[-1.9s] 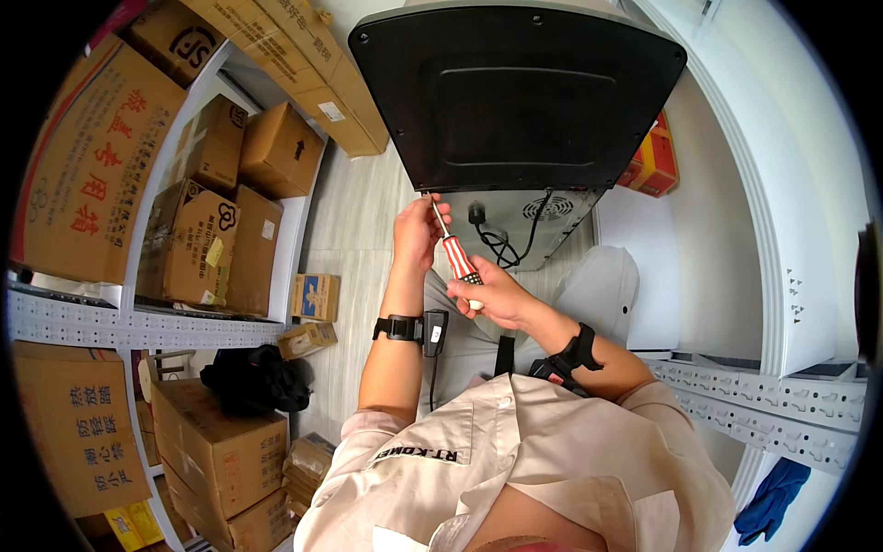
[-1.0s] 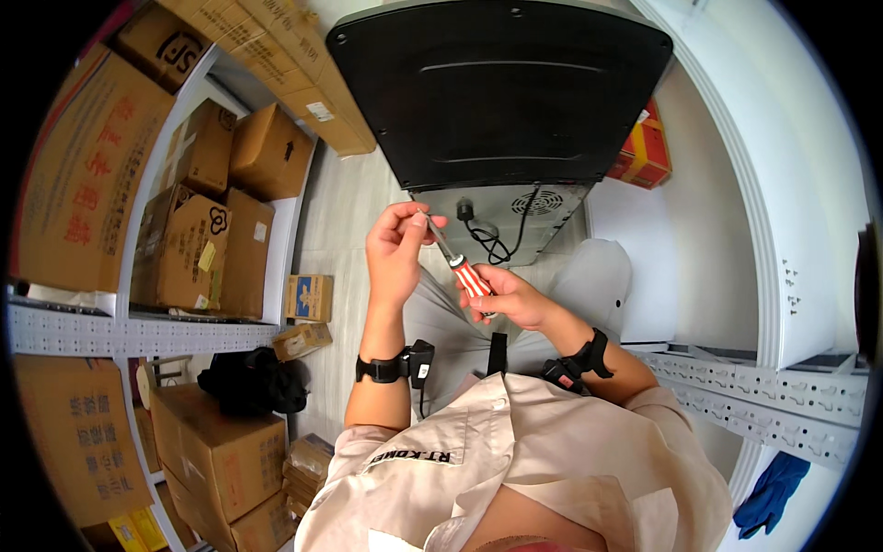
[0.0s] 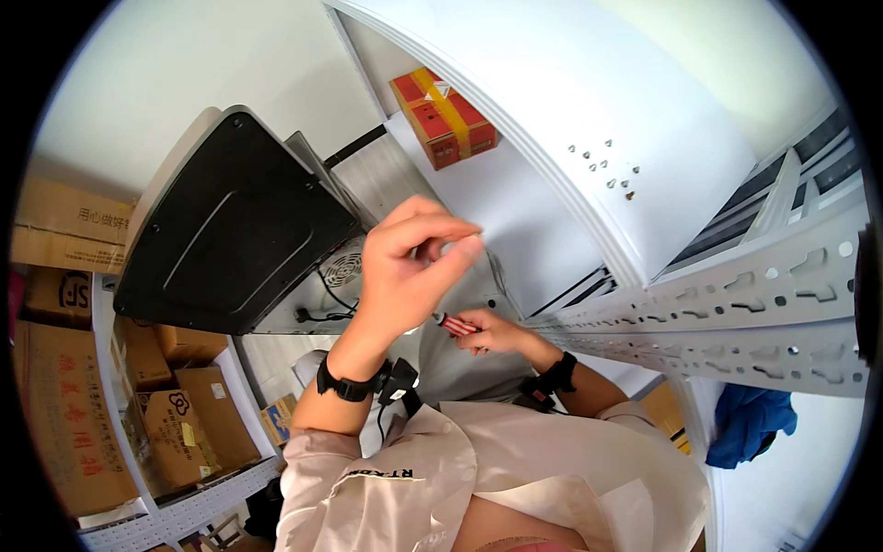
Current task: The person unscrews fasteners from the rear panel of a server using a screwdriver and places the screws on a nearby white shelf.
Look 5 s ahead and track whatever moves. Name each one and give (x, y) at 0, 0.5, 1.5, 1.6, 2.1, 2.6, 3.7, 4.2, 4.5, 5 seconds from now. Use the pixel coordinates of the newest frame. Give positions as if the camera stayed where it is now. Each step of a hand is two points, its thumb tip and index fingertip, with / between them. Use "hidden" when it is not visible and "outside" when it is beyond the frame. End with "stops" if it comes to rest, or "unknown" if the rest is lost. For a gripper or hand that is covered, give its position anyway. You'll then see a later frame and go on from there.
red and white flag-pattern screwdriver: (450, 323) (475, 315) (461, 300) (456, 303) (349, 354) (300, 361) (297, 356) (297, 357) (293, 362) (292, 367)
small silver screw: (481, 233) (605, 176) (593, 186) (593, 186) hidden hidden hidden hidden hidden hidden
left hand: (471, 244)/(473, 236) (593, 185)/(589, 178) (381, 288)/(384, 276) (327, 333)/(327, 313) (291, 380)/(290, 369) (278, 341)/(272, 331) (278, 338)/(267, 327) (278, 336)/(269, 326) (275, 340)/(273, 332) (281, 360)/(282, 352)
right hand: (458, 342)/(453, 336) (467, 328)/(465, 324) (469, 324)/(466, 321) (462, 326)/(460, 323) (362, 372)/(361, 365) (313, 386)/(304, 375) (310, 379)/(304, 372) (309, 381)/(302, 373) (301, 390)/(299, 379) (300, 395)/(302, 380)

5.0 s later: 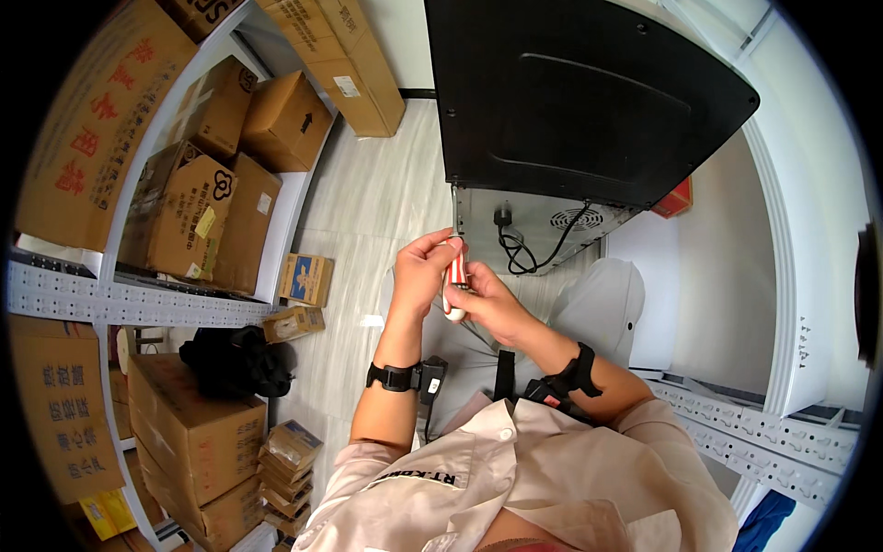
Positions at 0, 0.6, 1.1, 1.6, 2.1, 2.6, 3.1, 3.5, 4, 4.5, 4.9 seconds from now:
left hand: (456, 240)/(452, 231) (462, 241)/(457, 232) (464, 247)/(461, 237) (461, 254)/(454, 246) (459, 255)/(462, 253) (444, 253)/(456, 248) (445, 197)/(455, 202) (455, 190)/(459, 196) stops
right hand: (447, 292)/(449, 275) (445, 309)/(451, 301) (453, 303)/(452, 291) (447, 306)/(449, 296) (454, 301)/(450, 297) (458, 303)/(445, 289) (449, 308)/(452, 301) (445, 304)/(442, 282) (458, 299)/(447, 281) (455, 290)/(450, 280) (451, 290)/(455, 286)

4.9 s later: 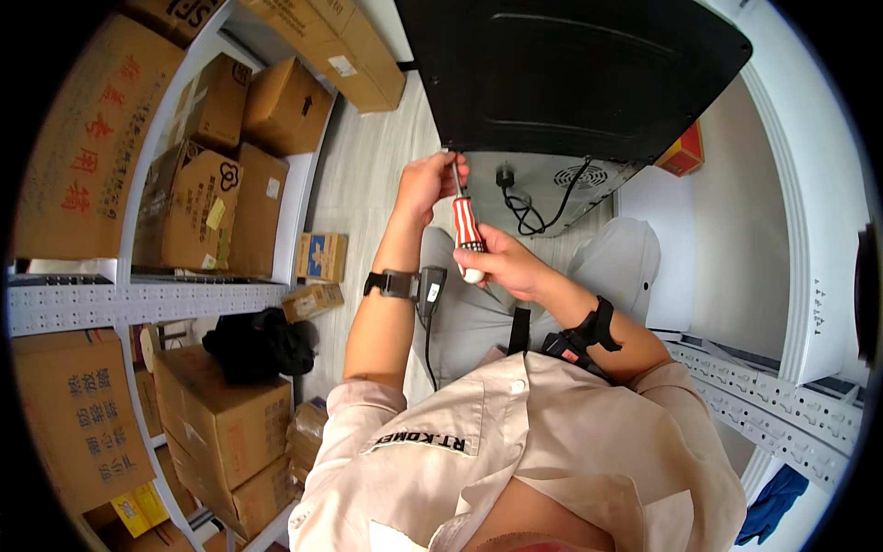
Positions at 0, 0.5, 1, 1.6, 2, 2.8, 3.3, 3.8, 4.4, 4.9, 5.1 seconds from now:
red and white flag-pattern screwdriver: (464, 214) (460, 217) (461, 232) (498, 277) (519, 261) (571, 254) (630, 282) hidden hidden (655, 249) (646, 249)
small silver screw: (454, 153) (452, 154) (446, 173) (444, 201) (468, 195) (549, 185) (729, 266) (811, 335) stops
left hand: (449, 155)/(462, 161) (451, 153)/(459, 161) (437, 170)/(451, 173) (445, 210)/(453, 199) (473, 202)/(478, 194) (543, 190)/(540, 185) (720, 270)/(725, 258) (805, 334)/(805, 328) (805, 333)/(802, 324) (805, 344)/(809, 334) (782, 329)/(793, 314)
right hand: (455, 253)/(460, 249) (460, 255)/(454, 245) (467, 280)/(457, 265) (528, 327)/(491, 296) (537, 310)/(515, 274) (581, 302)/(570, 272) (622, 310)/(621, 293) (620, 320)/(629, 296) (623, 318)/(626, 292) (627, 311)/(629, 301) (625, 309)/(628, 297)

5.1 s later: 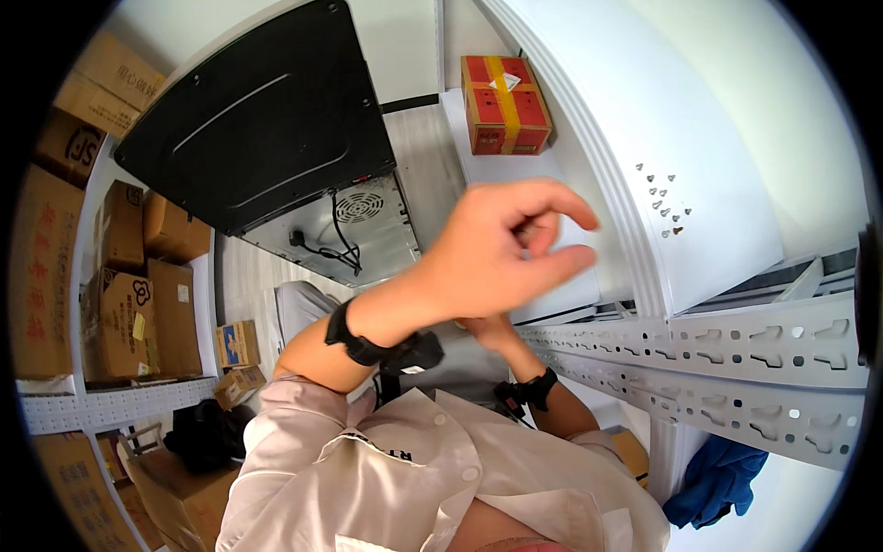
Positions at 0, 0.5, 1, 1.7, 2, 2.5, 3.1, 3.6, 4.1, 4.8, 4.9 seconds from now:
red and white flag-pattern screwdriver: (460, 245) (437, 257) (418, 258) (429, 257) (423, 252) stops
left hand: (574, 257)/(580, 228) (311, 232)/(312, 216) (355, 302)/(360, 291) (423, 250)/(429, 243) (423, 254)/(423, 240) (424, 254)/(421, 234) (424, 252)/(420, 234) (426, 252)/(422, 234) (425, 251)/(422, 233) (429, 253)/(427, 241) (428, 253)/(428, 239)
right hand: (451, 312)/(456, 299) (435, 289)/(438, 282) (420, 287)/(428, 281) (426, 283)/(424, 268) (428, 275)/(421, 262) (427, 274)/(421, 259) (430, 273)/(422, 260) (432, 273)/(423, 260) (432, 273)/(424, 261) (426, 272)/(433, 258) (439, 262)/(431, 254)

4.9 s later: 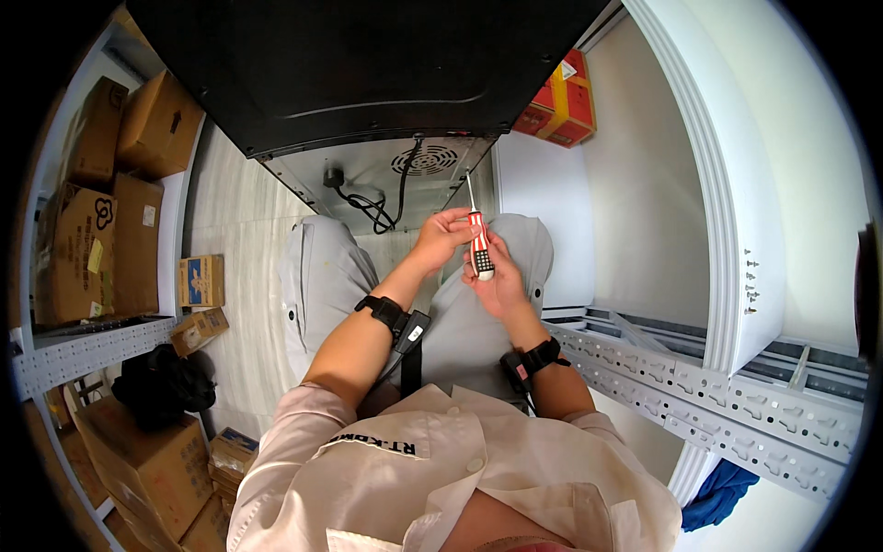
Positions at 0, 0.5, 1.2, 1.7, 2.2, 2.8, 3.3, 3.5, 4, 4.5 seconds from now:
right hand: (491, 243)/(479, 231) (476, 254)/(472, 243) (481, 257)/(477, 243) (489, 251)/(469, 246) (478, 257)/(479, 247) (491, 249)/(477, 243) (478, 255)/(479, 242) (473, 257)/(476, 243) (488, 247)/(470, 245) (487, 249)/(472, 242)

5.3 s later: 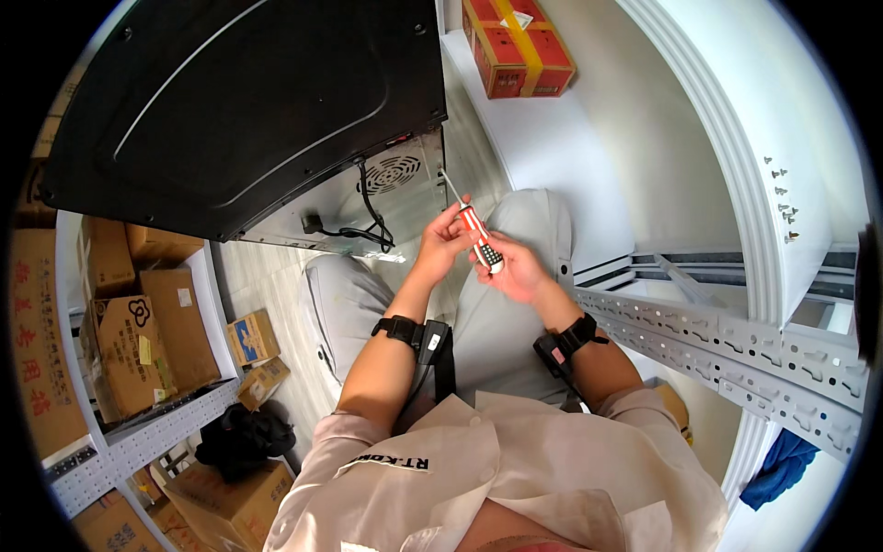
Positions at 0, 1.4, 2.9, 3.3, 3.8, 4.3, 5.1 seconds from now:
red and white flag-pattern screwdriver: (470, 218) (469, 218) (467, 220) (466, 221) (467, 220) (464, 222) (473, 244)
small silver screw: (441, 171) (439, 171) (440, 172) (442, 173) (437, 169) (443, 174) (455, 186)
left hand: (475, 233)/(468, 198) (471, 226)/(466, 202) (467, 218)/(465, 199) (466, 218)/(463, 201) (432, 171)/(439, 177) (436, 171)/(438, 173) (447, 187)/(447, 188)
right hand: (490, 236)/(476, 237) (494, 234)/(476, 230) (484, 242)/(473, 235) (486, 243)/(472, 235) (468, 255)/(468, 235) (479, 239)/(466, 231) (480, 275)/(466, 238)

